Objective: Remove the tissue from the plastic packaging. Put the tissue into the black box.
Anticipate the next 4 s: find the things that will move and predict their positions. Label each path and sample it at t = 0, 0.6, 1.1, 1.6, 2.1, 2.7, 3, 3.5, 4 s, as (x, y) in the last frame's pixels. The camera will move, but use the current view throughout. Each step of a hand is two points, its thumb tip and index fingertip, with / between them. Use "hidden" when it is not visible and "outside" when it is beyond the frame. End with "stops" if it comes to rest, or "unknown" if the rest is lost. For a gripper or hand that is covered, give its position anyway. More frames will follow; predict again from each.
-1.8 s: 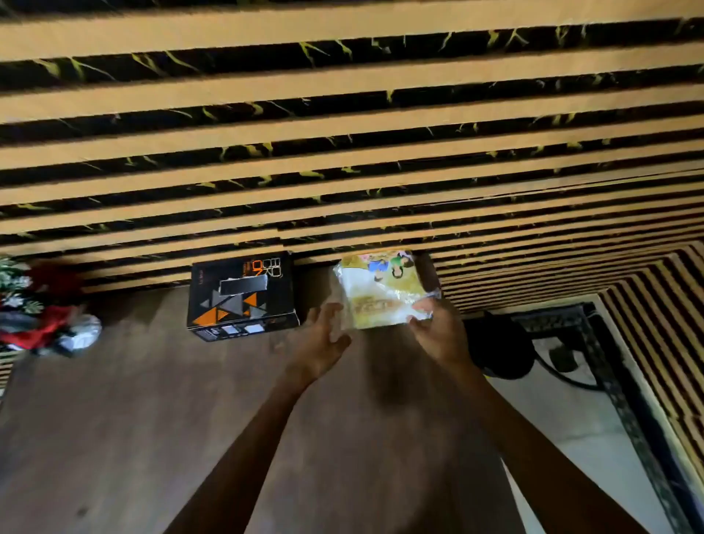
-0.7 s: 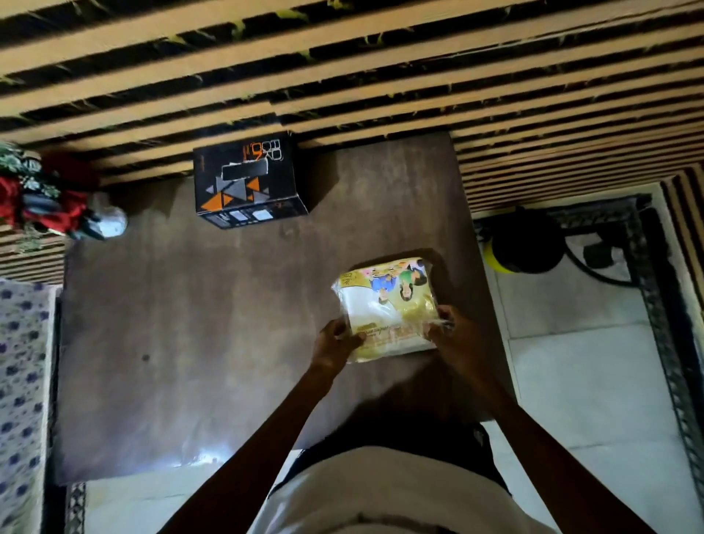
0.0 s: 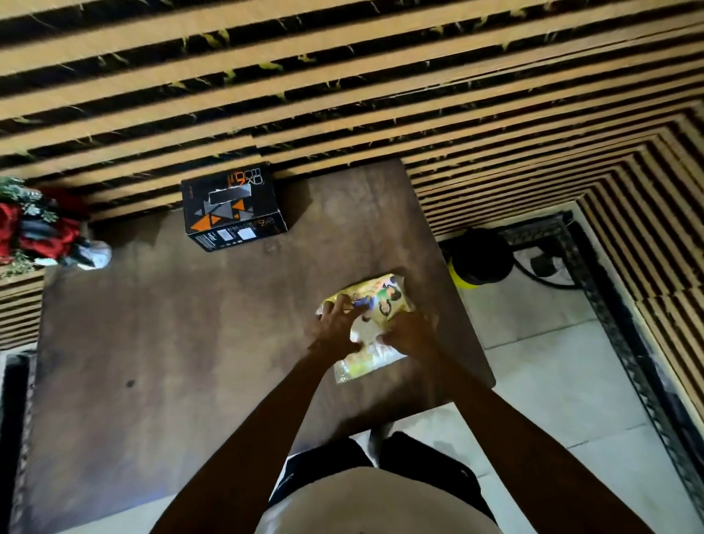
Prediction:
clear and yellow plastic packaging: (367, 325) (376, 323) (390, 319) (382, 318) (382, 323) (364, 285) (381, 275) stops
stack of white tissues with orange border: (367, 325) (377, 325) (393, 323) (382, 321) (373, 321) (462, 282) (395, 349) stops
left hand: (360, 348)/(364, 307) (393, 364)/(393, 361) (396, 335)/(404, 339) (373, 327)/(355, 307) (334, 307)/(342, 315) (320, 289)/(322, 294) (335, 280)/(342, 287) (321, 287)/(319, 290) (181, 234)/(180, 233)
right hand: (378, 340)/(390, 337) (426, 352)/(423, 355) (419, 337)/(420, 345) (395, 327)/(402, 322) unknown

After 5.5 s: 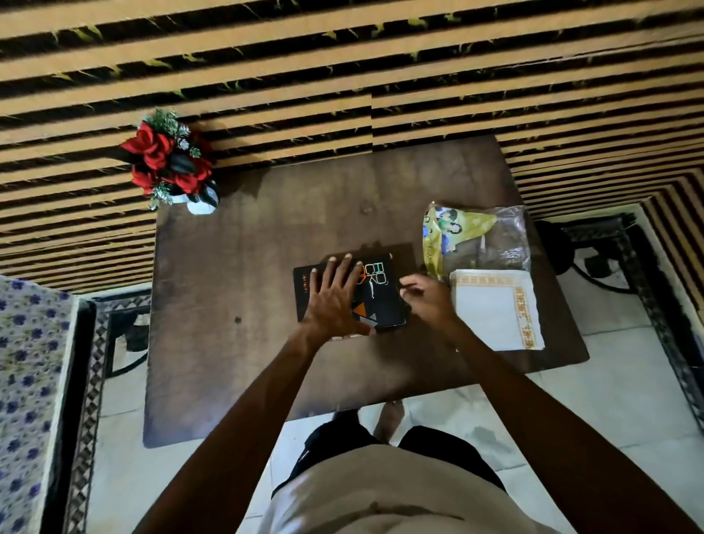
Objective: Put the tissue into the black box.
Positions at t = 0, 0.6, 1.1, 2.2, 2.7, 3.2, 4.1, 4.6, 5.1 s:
stack of white tissues with orange border: (497, 309) (497, 309) (497, 309) (492, 313) (479, 296) (423, 311) (404, 308) (401, 304) (394, 307)
black box with orange and grey triangles: (350, 293) (349, 296) (335, 300) stops
left hand: (377, 331)/(358, 261) (371, 332)/(353, 262) (386, 304)/(383, 275) (397, 346)/(389, 267) (395, 344)/(390, 267) (388, 341)/(388, 269) (385, 335)/(387, 270) (387, 327)/(383, 324) (355, 343)/(359, 266)
right hand: (402, 295)/(400, 286) (401, 288)/(401, 278) (417, 307)/(424, 288) (513, 321)/(508, 314) (497, 312)/(496, 313) (459, 313)/(451, 302) (412, 314)/(409, 303) (403, 326)/(411, 295) (402, 318)/(404, 307)

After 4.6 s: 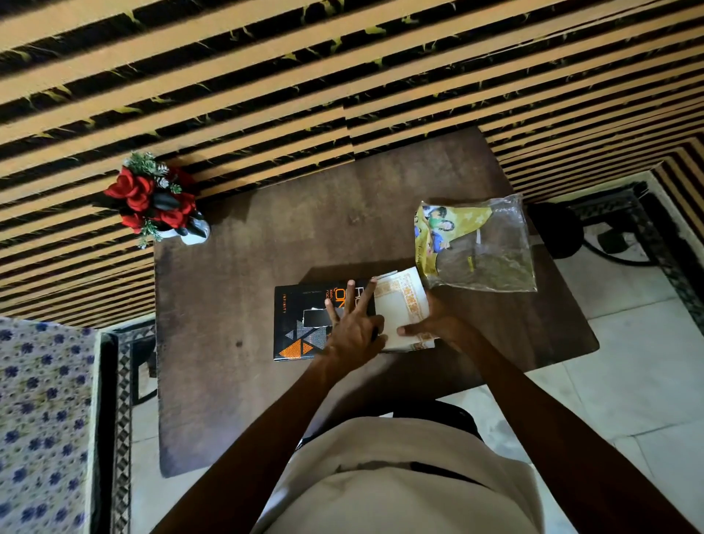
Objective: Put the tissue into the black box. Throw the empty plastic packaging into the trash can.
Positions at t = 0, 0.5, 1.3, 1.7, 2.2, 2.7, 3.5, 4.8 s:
clear and yellow plastic packaging: (475, 244) (475, 244) (475, 244) (475, 244) (475, 244) (475, 244) (475, 244) (499, 242)
black box with orange and grey triangles: (324, 319) (327, 317) (332, 323) (331, 322) (324, 320) (331, 318) (326, 200) (294, 196)
left hand: (382, 337)/(378, 335) (351, 357)/(348, 278) (383, 356)/(370, 276) (397, 346)/(375, 270) (381, 344)/(379, 304) (312, 318)/(277, 299) (281, 193)/(270, 170) (491, 270)/(481, 245)
right hand: (398, 334)/(406, 300) (398, 325)/(401, 313) (416, 307)/(421, 302) (417, 310)/(418, 306) (403, 333)/(411, 320) (379, 313)/(384, 299) (336, 187)/(349, 167) (499, 247)/(507, 229)

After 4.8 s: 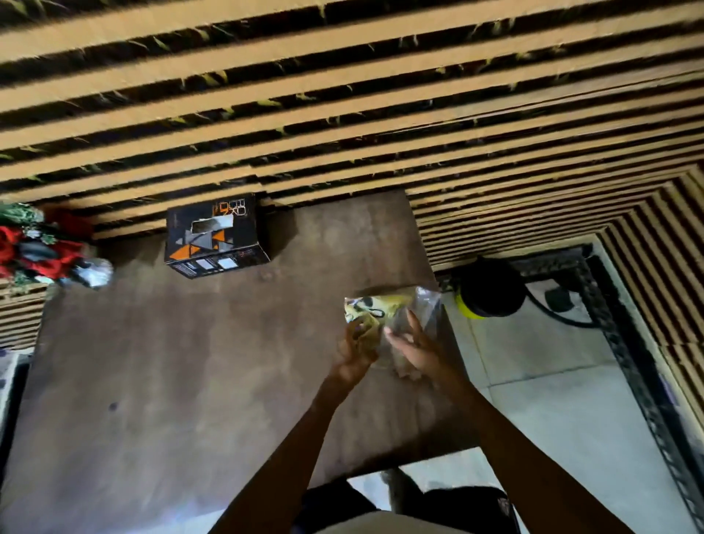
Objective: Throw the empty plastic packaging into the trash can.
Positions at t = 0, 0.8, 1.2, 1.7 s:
clear and yellow plastic packaging: (393, 322) (545, 282) (525, 281) (480, 289)
left hand: (377, 353)/(372, 325) (552, 300)/(536, 271) (512, 273)/(500, 265) (481, 295)/(477, 293)
right hand: (384, 332)/(403, 309) (558, 295)/(561, 255) (544, 281)/(552, 270) (492, 298)/(492, 289)

